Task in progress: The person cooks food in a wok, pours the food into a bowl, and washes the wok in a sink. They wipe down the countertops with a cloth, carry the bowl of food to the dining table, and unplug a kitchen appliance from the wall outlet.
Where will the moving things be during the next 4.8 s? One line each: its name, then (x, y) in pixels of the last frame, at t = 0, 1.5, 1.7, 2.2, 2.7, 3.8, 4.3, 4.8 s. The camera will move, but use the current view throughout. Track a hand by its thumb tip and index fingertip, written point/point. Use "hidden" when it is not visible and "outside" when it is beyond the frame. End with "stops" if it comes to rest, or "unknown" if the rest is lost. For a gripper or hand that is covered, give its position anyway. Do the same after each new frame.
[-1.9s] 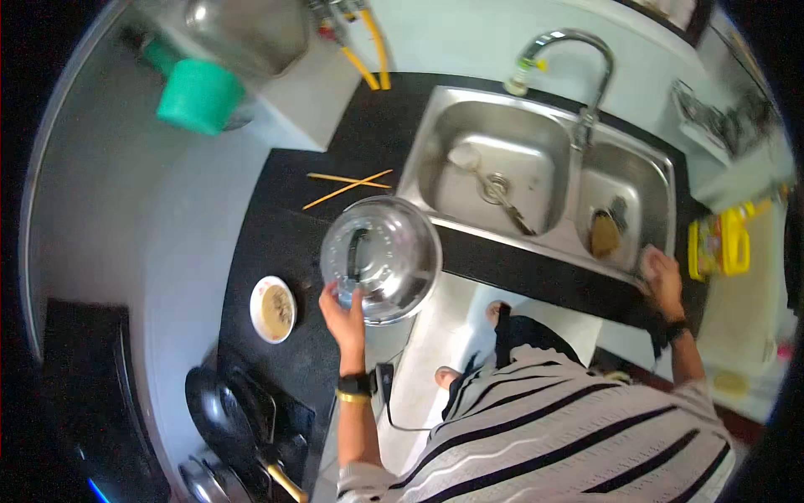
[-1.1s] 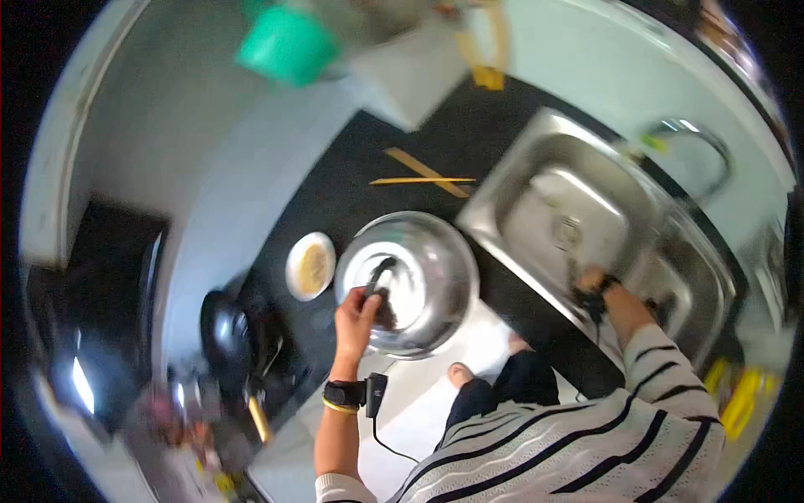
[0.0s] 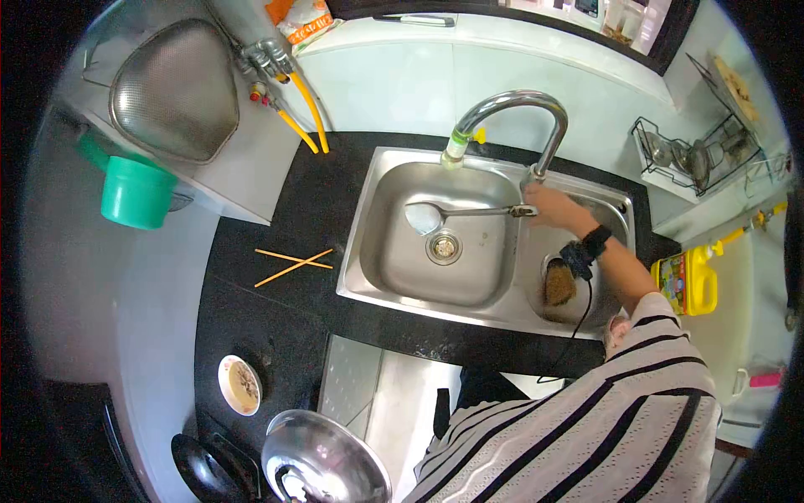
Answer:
steel wok lid: hidden (350, 473) (356, 476) (351, 488) outside (217, 477) (225, 461) (217, 460)
metal spatula: hidden (483, 213) (470, 217) (472, 200) (465, 211) (225, 485) (240, 481) (240, 481)

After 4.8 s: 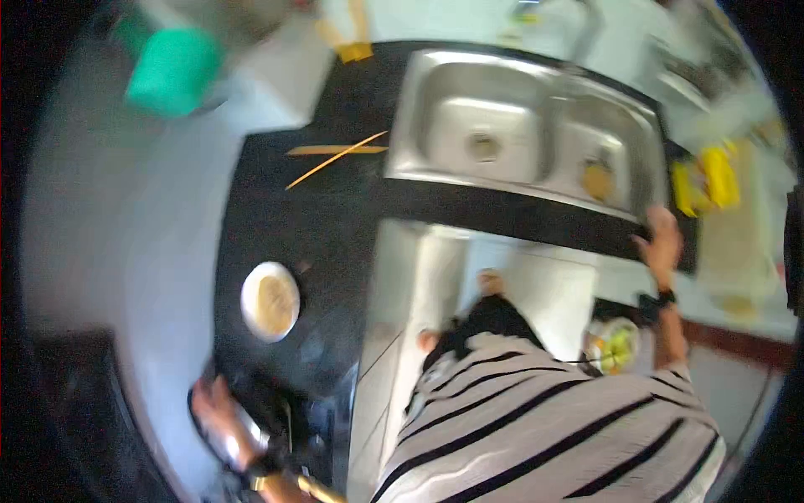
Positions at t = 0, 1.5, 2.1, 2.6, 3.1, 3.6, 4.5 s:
pink cloth: (661, 226) (249, 241) (273, 334) (283, 357) (323, 228) (338, 260) (468, 46)
white bowl of meat soup: (270, 301) (244, 295) (237, 292) stops
pair of wooden chopsticks: (337, 153) (337, 153) (337, 153) (337, 153) (337, 153) (323, 149) (313, 191)
left hand: (220, 383)/(204, 380) (261, 322)/(260, 317) (307, 401)/(308, 403) (315, 421)/(309, 417) (276, 243)/(268, 228) (306, 158)/(305, 153) (319, 219)/(323, 216)
right hand: (640, 234)/(654, 206) (262, 246)/(247, 234) (287, 350)/(270, 324) (299, 381)/(288, 380) (329, 263)/(304, 252) (327, 277)/(312, 270) (470, 58)/(466, 48)

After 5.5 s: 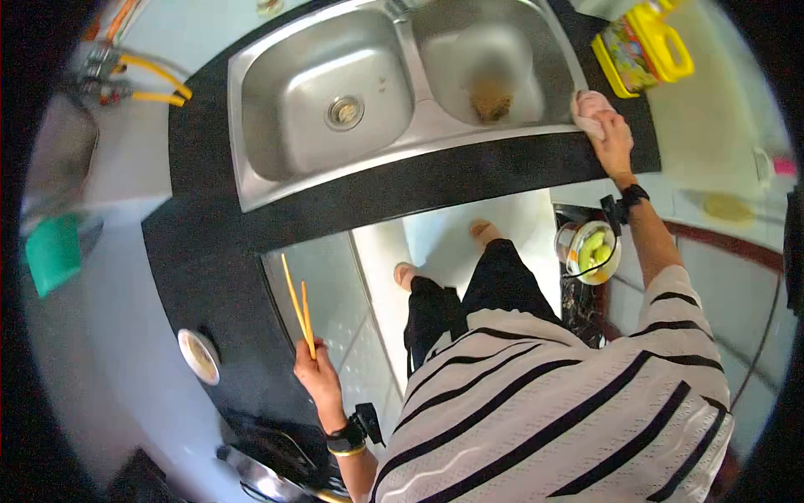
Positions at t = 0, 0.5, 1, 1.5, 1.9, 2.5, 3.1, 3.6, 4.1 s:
pink cloth: (590, 113) (625, 121) (542, 88) (629, 115) (631, 123) stops
pair of wooden chopsticks: (300, 312) (377, 307) (387, 295) (388, 266) (290, 254) (293, 170) (245, 203) (197, 221) (195, 241)
left hand: (316, 345)/(317, 341) (405, 350)/(406, 344) (420, 342)/(423, 339) (413, 317)/(413, 314) (308, 298)/(309, 295) (295, 213)/(298, 219) (255, 233)/(249, 236) (208, 248)/(208, 252) (196, 257)/(203, 247)
right hand: (595, 130)/(596, 111) (630, 133)/(637, 116) (567, 88)/(568, 73) (636, 126)/(641, 99) (512, 95)/(502, 72) (657, 72)/(652, 59) (616, 56)/(610, 41) (443, 86)/(427, 70) (213, 285)/(220, 278)

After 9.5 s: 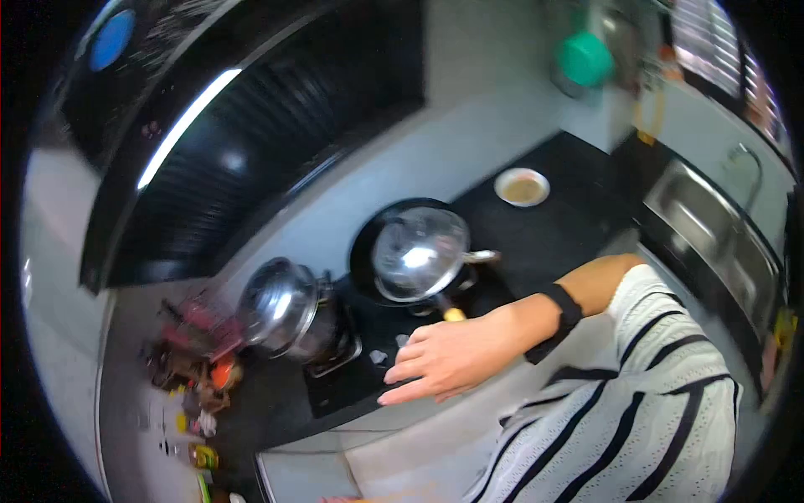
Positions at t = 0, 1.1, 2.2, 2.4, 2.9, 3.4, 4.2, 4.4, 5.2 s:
white bowl of meat soup: (521, 187) (521, 187) (520, 187) (522, 186) (546, 194) (558, 413) hidden hidden hidden
pair of wooden chopsticks: hidden (664, 226) (548, 180) (550, 178) (582, 171) (573, 331) outside outside hidden

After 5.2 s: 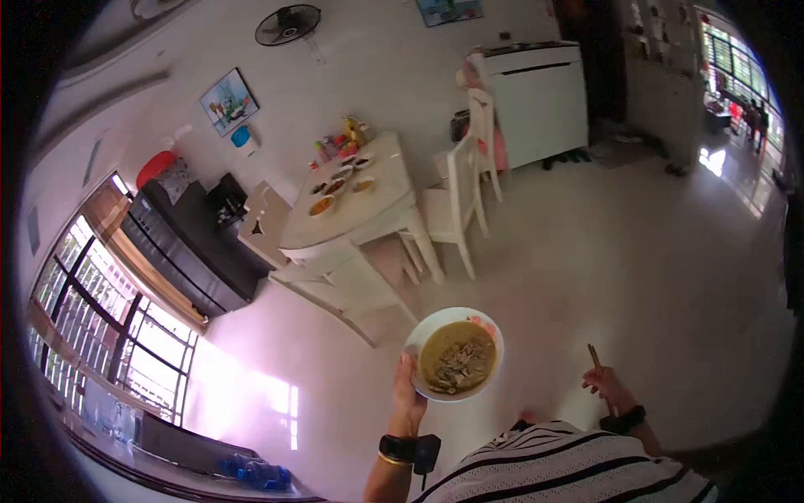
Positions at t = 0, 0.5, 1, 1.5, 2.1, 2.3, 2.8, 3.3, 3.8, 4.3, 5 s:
white bowl of meat soup: (454, 353) (394, 215) (368, 159) (371, 152) (372, 170) (368, 166) (366, 166) (366, 166) hidden hidden hidden
pair of wooden chopsticks: (601, 377) (440, 205) (395, 152) (389, 144) (386, 158) (383, 154) hidden hidden hidden hidden hidden
left hand: (406, 354)/(416, 345) (366, 221)/(373, 220) (352, 163)/(355, 165) (357, 157)/(360, 161) (365, 176)/(363, 184) (358, 170)/(357, 179) (342, 185)/(341, 190) (360, 232)/(358, 240) (509, 341)/(513, 352) (557, 398)/(562, 392) outside
right hand: (587, 374)/(585, 377) (423, 197)/(423, 204) (386, 149)/(386, 152) (384, 144)/(385, 144) (381, 158)/(382, 158) (379, 156)/(381, 156) (360, 151)/(360, 152) (352, 155)/(347, 153) (377, 310)/(373, 311) (392, 438)/(390, 442) outside

